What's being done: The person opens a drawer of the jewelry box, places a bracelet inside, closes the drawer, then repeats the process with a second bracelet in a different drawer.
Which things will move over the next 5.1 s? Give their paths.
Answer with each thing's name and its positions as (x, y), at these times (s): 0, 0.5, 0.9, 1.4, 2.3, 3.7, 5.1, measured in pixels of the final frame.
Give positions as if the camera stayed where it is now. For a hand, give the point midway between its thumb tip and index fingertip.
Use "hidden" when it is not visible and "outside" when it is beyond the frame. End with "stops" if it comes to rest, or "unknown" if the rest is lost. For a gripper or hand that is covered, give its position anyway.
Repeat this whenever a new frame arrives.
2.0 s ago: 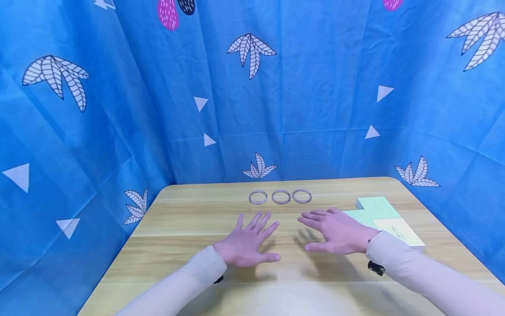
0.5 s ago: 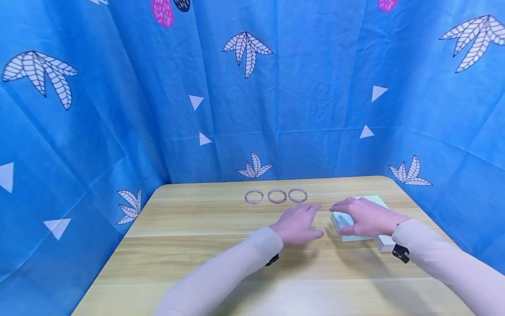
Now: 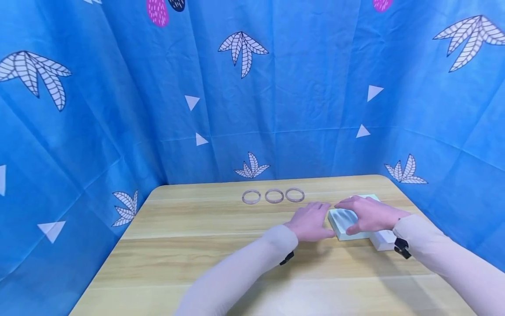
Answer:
light blue jewelry box with drawer: (347, 224) (355, 225) (355, 225) (352, 224) (352, 226) (340, 231) (299, 232)
left hand: (332, 221) (341, 221) (343, 223) (342, 223) (340, 224) (328, 222) (295, 223)
right hand: (337, 221) (343, 222) (343, 223) (343, 224) (343, 224) (332, 220) (298, 222)

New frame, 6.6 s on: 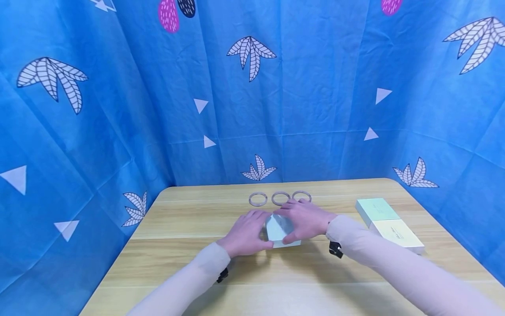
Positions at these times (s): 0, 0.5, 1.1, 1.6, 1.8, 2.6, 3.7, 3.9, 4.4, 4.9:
light blue jewelry box with drawer: (282, 230) (273, 231) (265, 233) (261, 235) (261, 236) (260, 238) (257, 237) (256, 237) (251, 236) (246, 236)
left hand: (271, 230) (263, 231) (255, 232) (252, 235) (251, 236) (249, 238) (246, 237) (245, 237) (240, 237) (235, 236)
right hand: (275, 229) (266, 229) (258, 232) (254, 235) (254, 236) (253, 237) (262, 234) (259, 234) (255, 233) (249, 232)

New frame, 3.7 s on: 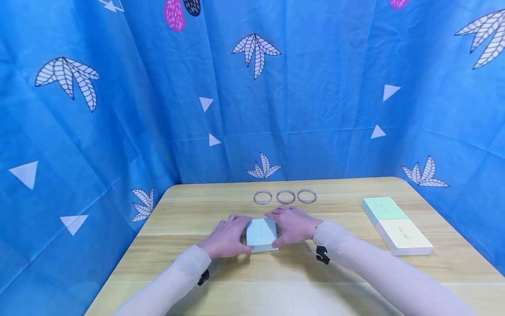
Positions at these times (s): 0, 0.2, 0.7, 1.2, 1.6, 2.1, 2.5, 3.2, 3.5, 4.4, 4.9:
light blue jewelry box with drawer: (261, 234) (260, 234) (255, 233) (249, 233) (245, 233) (240, 232) (236, 231) stops
left hand: (250, 234) (248, 234) (243, 234) (239, 232) (234, 231) (229, 231) (225, 230) (220, 229) (220, 229) (230, 216) (229, 217)
right hand: (265, 231) (263, 231) (258, 231) (253, 229) (249, 229) (243, 230) (239, 229) (234, 229) stops

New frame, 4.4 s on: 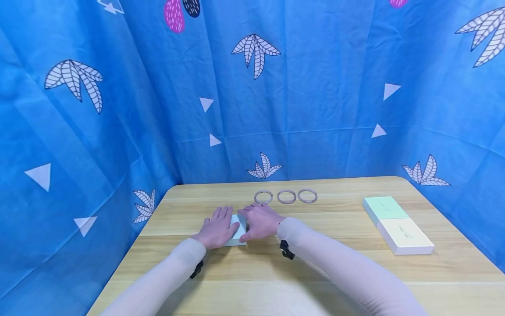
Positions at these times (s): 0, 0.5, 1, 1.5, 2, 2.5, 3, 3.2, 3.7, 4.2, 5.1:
right hand: (234, 226) (235, 227) (235, 227) (235, 228) (235, 227) (240, 226) (247, 226) (246, 227) stops

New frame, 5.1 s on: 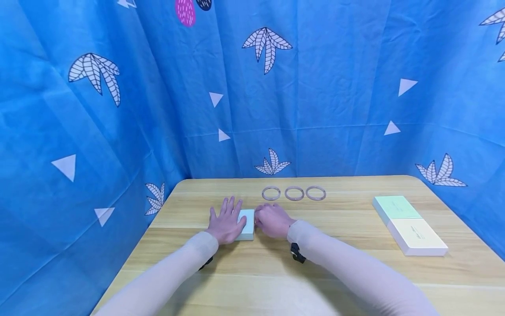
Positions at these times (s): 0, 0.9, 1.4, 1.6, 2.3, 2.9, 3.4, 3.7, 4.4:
right hand: (254, 225) (259, 225) (261, 224) (262, 224) (271, 224) (274, 224) (276, 224) (278, 225) (281, 224)

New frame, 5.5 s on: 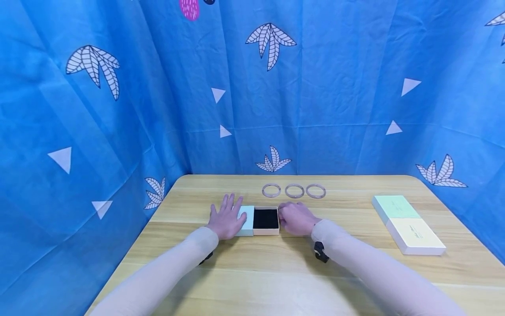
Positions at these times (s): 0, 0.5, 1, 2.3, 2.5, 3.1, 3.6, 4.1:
right hand: (281, 224) (280, 225) (279, 208) (263, 195) stops

